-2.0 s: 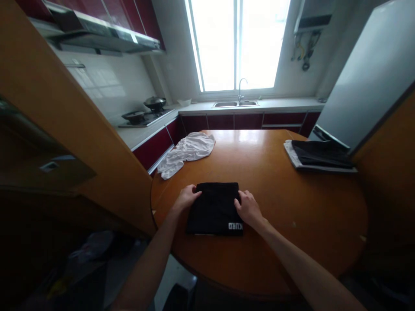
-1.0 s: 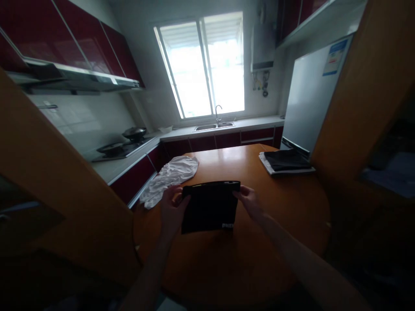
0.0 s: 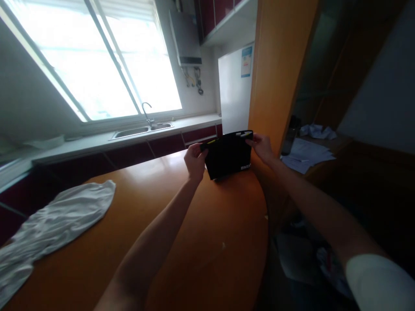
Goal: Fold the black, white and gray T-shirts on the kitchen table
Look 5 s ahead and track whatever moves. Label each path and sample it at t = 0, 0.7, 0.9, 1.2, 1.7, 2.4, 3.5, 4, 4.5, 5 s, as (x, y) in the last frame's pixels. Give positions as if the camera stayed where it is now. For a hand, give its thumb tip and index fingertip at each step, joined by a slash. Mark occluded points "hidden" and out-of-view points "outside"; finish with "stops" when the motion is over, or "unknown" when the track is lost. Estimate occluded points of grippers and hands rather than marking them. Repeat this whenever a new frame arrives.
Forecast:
white T-shirt: (55, 221) (55, 221) (55, 221) (55, 221) (55, 221) (55, 221) (55, 221) (55, 221) (55, 221) (74, 233)
left hand: (208, 150)/(202, 145) (210, 152)/(207, 151) (210, 154)/(206, 152) (210, 146)/(205, 142) (213, 151)/(207, 148) (218, 154)/(216, 147) (189, 197)/(187, 189) (163, 231)/(159, 220) (103, 232)/(96, 224) (115, 228)/(110, 231)
right hand: (244, 140)/(245, 139) (227, 145)/(231, 143) (228, 148)/(231, 145) (232, 137)/(234, 136) (231, 142)/(233, 141) (225, 149)/(226, 144) (202, 178)/(199, 176) (181, 219)/(180, 211) (183, 217)/(182, 212) (184, 218)/(182, 212)

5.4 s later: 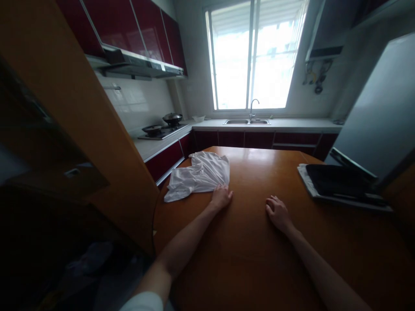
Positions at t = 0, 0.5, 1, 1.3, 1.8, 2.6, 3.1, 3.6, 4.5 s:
white T-shirt: (201, 175) (242, 215) (241, 238) (234, 247) (235, 245) (239, 248) (237, 228) (258, 117) (249, 187)
left hand: (233, 192)/(231, 189) (254, 205)/(258, 199) (245, 239)/(245, 230) (254, 197)/(258, 189) (243, 178)/(244, 178) (219, 206)/(215, 202) (222, 170)/(215, 170) (217, 115)/(218, 107) (207, 209)/(212, 197)
right hand: (267, 205)/(266, 201) (276, 203)/(274, 198) (282, 226)/(281, 227) (286, 224)/(290, 222) (283, 226)/(282, 214) (308, 226)/(305, 224) (289, 185)/(292, 184) (318, 113)/(314, 111) (304, 220)/(299, 213)

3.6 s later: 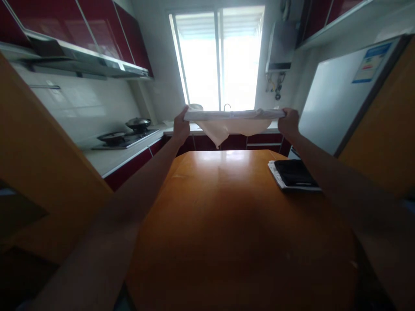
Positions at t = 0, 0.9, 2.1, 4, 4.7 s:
white T-shirt: (230, 122) (230, 190) (231, 204) (235, 229) (233, 228)
left hand: (190, 121)/(190, 113) (187, 220)/(192, 206) (220, 265)/(226, 239) (210, 210)/(212, 203) (212, 212)/(213, 203)
right hand: (278, 118)/(275, 117) (278, 212)/(273, 206) (257, 257)/(250, 234) (255, 165)/(258, 165) (234, 169)/(238, 164)

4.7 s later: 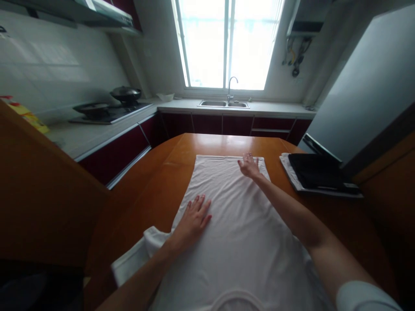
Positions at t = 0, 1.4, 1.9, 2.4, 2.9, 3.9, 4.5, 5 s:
white T-shirt: (232, 226) (237, 226) (235, 225) (232, 225) (229, 224) (229, 216) (234, 224) (234, 224)
left hand: (210, 214)/(211, 201) (210, 215)/(211, 201) (209, 214)/(211, 201) (209, 215)/(211, 201) (205, 172)/(206, 167) (207, 160)/(202, 153) (208, 219)/(211, 200) (201, 304)/(207, 266)
right hand: (239, 161)/(243, 155) (261, 157)/(264, 156) (258, 163)/(261, 163) unknown

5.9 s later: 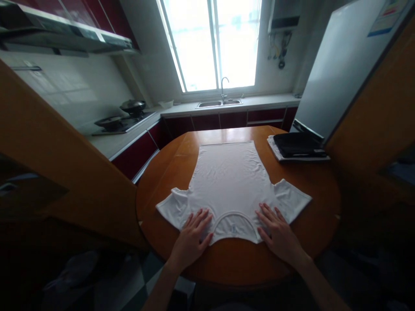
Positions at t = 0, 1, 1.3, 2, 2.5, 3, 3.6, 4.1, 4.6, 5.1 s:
left hand: (209, 232)/(214, 215) (160, 206)/(156, 209) (160, 208)/(157, 211) (183, 189)/(186, 187) (208, 200)/(209, 189) (203, 191)/(205, 187) (204, 189)/(205, 183) (193, 183)/(199, 181) (199, 193)/(199, 185) (192, 193)/(192, 186)
right hand: (261, 227)/(254, 212) (263, 227)/(259, 216) (263, 226)/(259, 216) (269, 222)/(263, 214) (230, 206)/(222, 204) (220, 207)/(215, 203) (216, 226)/(210, 220) (218, 214)/(213, 210) (224, 203)/(219, 201) (226, 205)/(222, 198)

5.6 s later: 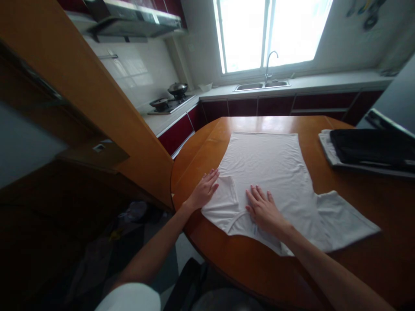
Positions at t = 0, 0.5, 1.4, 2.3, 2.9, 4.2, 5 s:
white T-shirt: (267, 181) (267, 181) (267, 181) (256, 175) (254, 177) (258, 178) (259, 177)
left hand: (220, 186)/(223, 174) (225, 195)/(229, 182) (236, 188)/(234, 175) (234, 185)/(233, 172) (236, 186)/(234, 173) (268, 211)/(274, 204) (282, 207)/(281, 209)
right hand: (249, 206)/(246, 192) (249, 205)/(247, 191) (247, 205)/(246, 189) (382, 218)/(379, 215) (365, 222)/(371, 225) (328, 188)/(322, 187) (322, 178)/(308, 184)

